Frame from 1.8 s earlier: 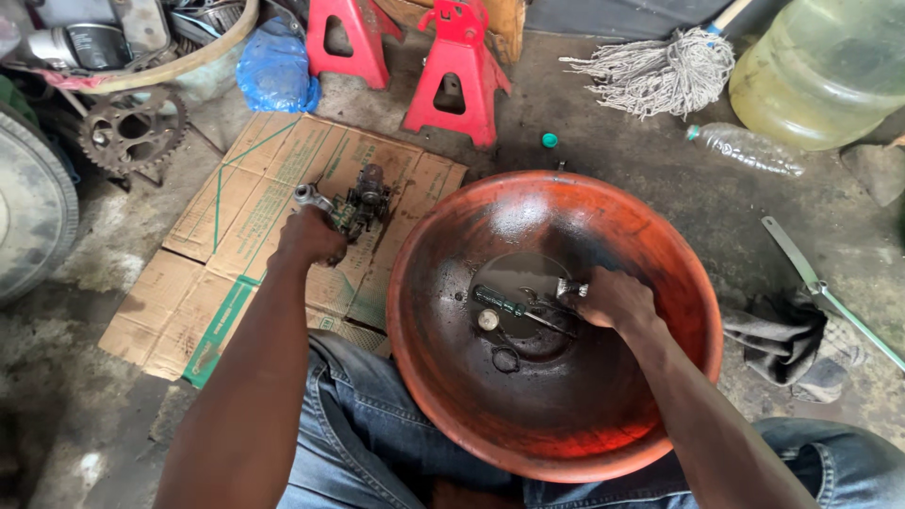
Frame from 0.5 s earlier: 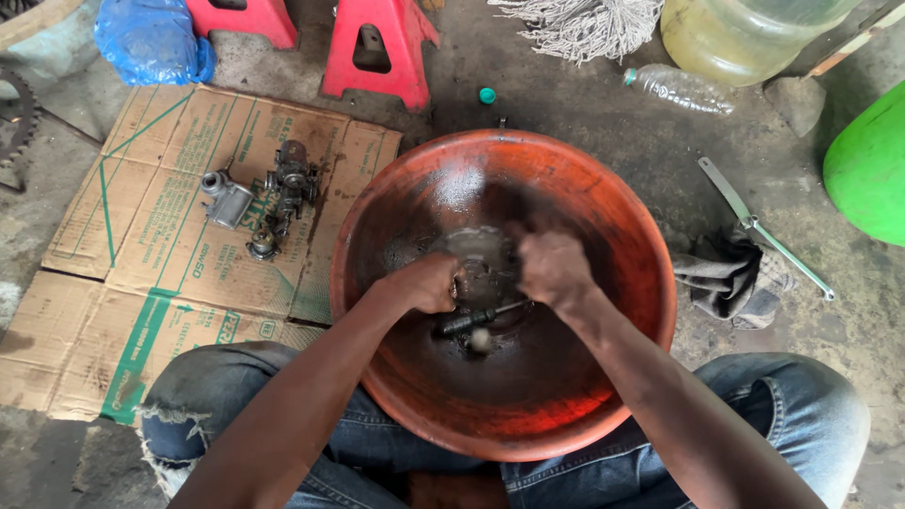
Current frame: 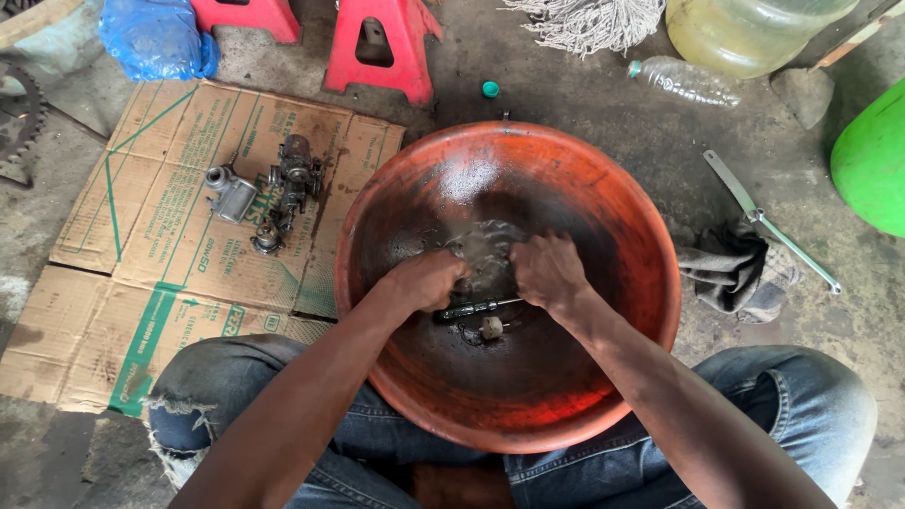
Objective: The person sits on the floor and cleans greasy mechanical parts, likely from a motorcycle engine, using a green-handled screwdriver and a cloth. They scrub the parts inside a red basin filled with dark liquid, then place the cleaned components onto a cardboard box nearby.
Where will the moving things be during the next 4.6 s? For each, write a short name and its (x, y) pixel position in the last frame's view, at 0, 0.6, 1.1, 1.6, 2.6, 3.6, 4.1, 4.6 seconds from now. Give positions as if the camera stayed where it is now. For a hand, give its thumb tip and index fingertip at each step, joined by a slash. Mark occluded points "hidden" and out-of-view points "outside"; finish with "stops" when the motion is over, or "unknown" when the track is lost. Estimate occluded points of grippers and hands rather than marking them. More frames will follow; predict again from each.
bunch of small screws: hidden (458, 259) (443, 257) (478, 271) hidden (500, 246) (426, 218) (474, 217)
left hand: (436, 297)/(464, 285) (449, 271)/(462, 263) (425, 257)/(426, 248) (430, 253)/(429, 254) (428, 267)/(432, 240) (475, 236)/(463, 214) (424, 179)/(443, 202) (388, 181)/(458, 205)
right hand: (526, 268)/(524, 264) (531, 255)/(533, 252) (464, 270)/(456, 257) (491, 284)/(484, 272) (469, 289)/(466, 273) (502, 217)/(482, 231) (509, 239)/(507, 230) (481, 211)/(471, 206)

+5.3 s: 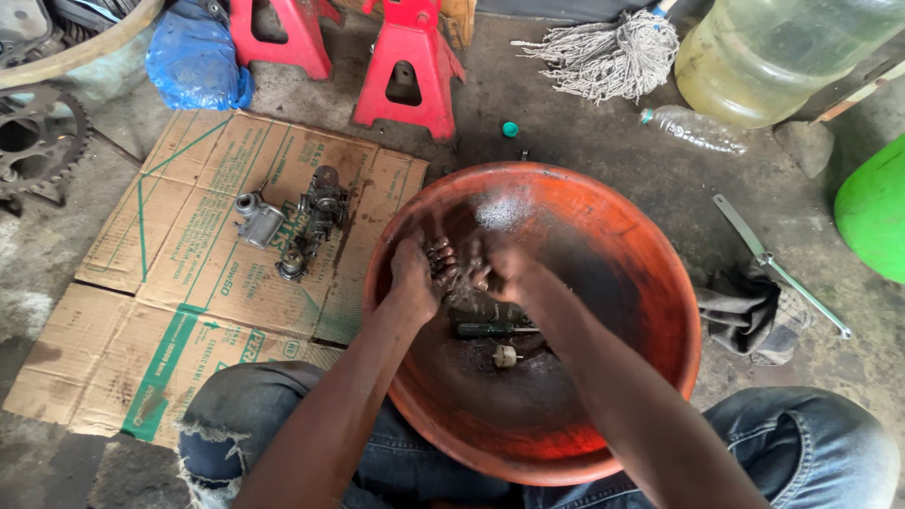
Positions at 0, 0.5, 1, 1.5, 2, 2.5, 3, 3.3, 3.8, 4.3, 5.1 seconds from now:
bunch of small screws: (444, 264) hidden hidden hidden hidden (482, 263) (504, 261) (521, 234) hidden hidden (304, 293)
left hand: (420, 232)/(445, 242) (473, 247)/(503, 251) (473, 253)/(501, 248) (467, 256)/(488, 239) (456, 241)/(504, 228) (458, 225)/(499, 232) (451, 218)/(504, 231) (425, 209)/(515, 230) (466, 227)/(477, 234) (453, 249)/(482, 264) (479, 273)/(469, 259)
right hand: (474, 234)/(461, 244) (475, 247)/(492, 218) (496, 226)/(500, 225) (472, 261)/(480, 243) (452, 230)/(459, 208) (497, 273)/(476, 242) (503, 271)/(494, 265) (515, 253)/(515, 244) (521, 240)/(516, 236) (372, 243)/(370, 232) (508, 261)/(495, 254)

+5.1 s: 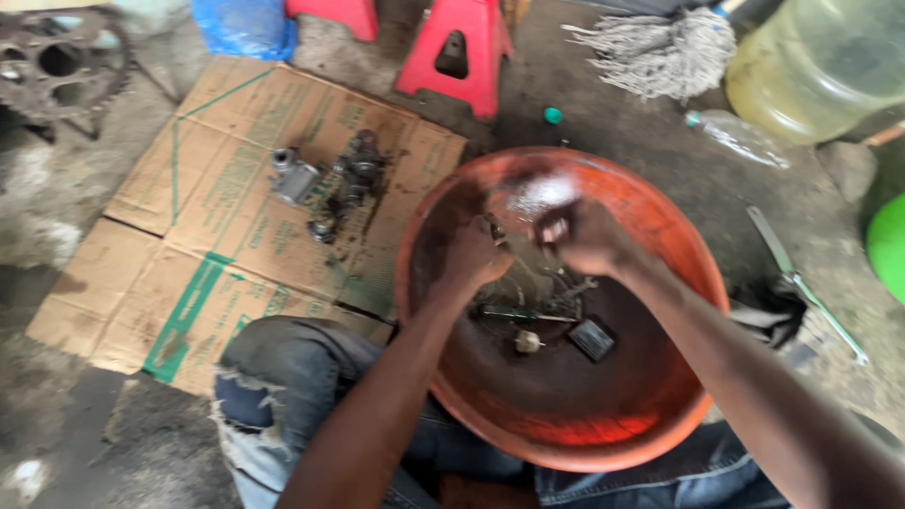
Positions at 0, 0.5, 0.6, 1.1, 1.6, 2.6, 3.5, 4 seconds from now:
small off-white plastic part: (527, 341) (530, 325) (538, 296) (527, 230) (493, 193) (525, 209) (356, 241) (269, 258)
thin curved black gasket: hidden (514, 271) (512, 271) (500, 270) (488, 269) (586, 221) (383, 256) (383, 256)
left hand: (513, 253)/(503, 238) (506, 249)/(488, 229) (509, 247)/(492, 232) (524, 225)/(522, 225) (492, 192)/(482, 181) (512, 228)/(530, 152) (315, 231)/(294, 186) (524, 297)/(538, 261)
right hand: (547, 244)/(535, 236) (547, 341)/(536, 324) (544, 322)/(533, 294) (573, 249)/(564, 229) (498, 277)/(494, 274) (579, 219)/(574, 213) (467, 214)/(454, 205) (601, 324)/(586, 299)

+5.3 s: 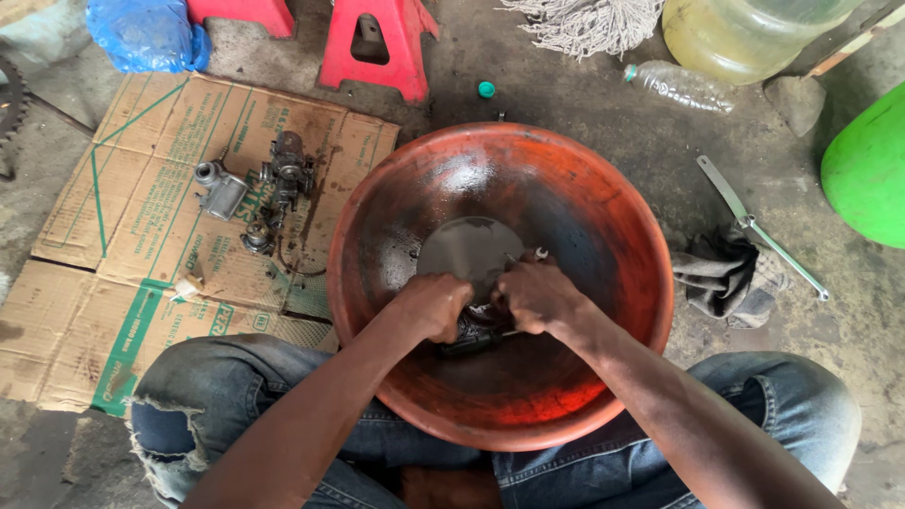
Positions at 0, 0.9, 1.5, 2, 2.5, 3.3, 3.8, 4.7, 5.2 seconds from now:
thin black O-ring: hidden hidden hidden hidden hidden (471, 226) (480, 182) hidden hidden
rectangular metal cover: (477, 328) (476, 319) (534, 303) stops
left hand: (438, 329)/(449, 318) (436, 330)/(440, 322) (451, 241)/(451, 231) (451, 230)/(446, 221) (448, 231)/(440, 224) (457, 231)/(447, 218) (443, 228)/(437, 206) (446, 227)/(440, 210) (449, 219)/(439, 196)
right hand: (523, 311)/(500, 300) (505, 317)/(484, 300) (508, 247)/(492, 237) (474, 236)/(470, 210) (478, 226)/(474, 213) (500, 228)/(501, 222) (516, 207)/(515, 196) (532, 241)/(533, 227) (528, 263)/(543, 255)

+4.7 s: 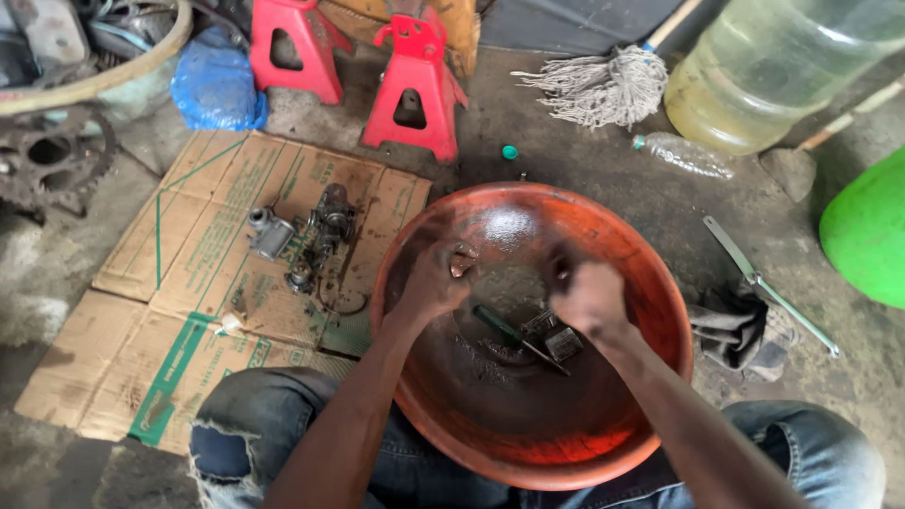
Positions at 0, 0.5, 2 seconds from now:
left hand: (478, 268)/(472, 252) (480, 261)/(471, 240) (491, 281)/(485, 267)
right hand: (555, 283)/(556, 270) (551, 303)/(564, 297) (537, 230)/(550, 214)

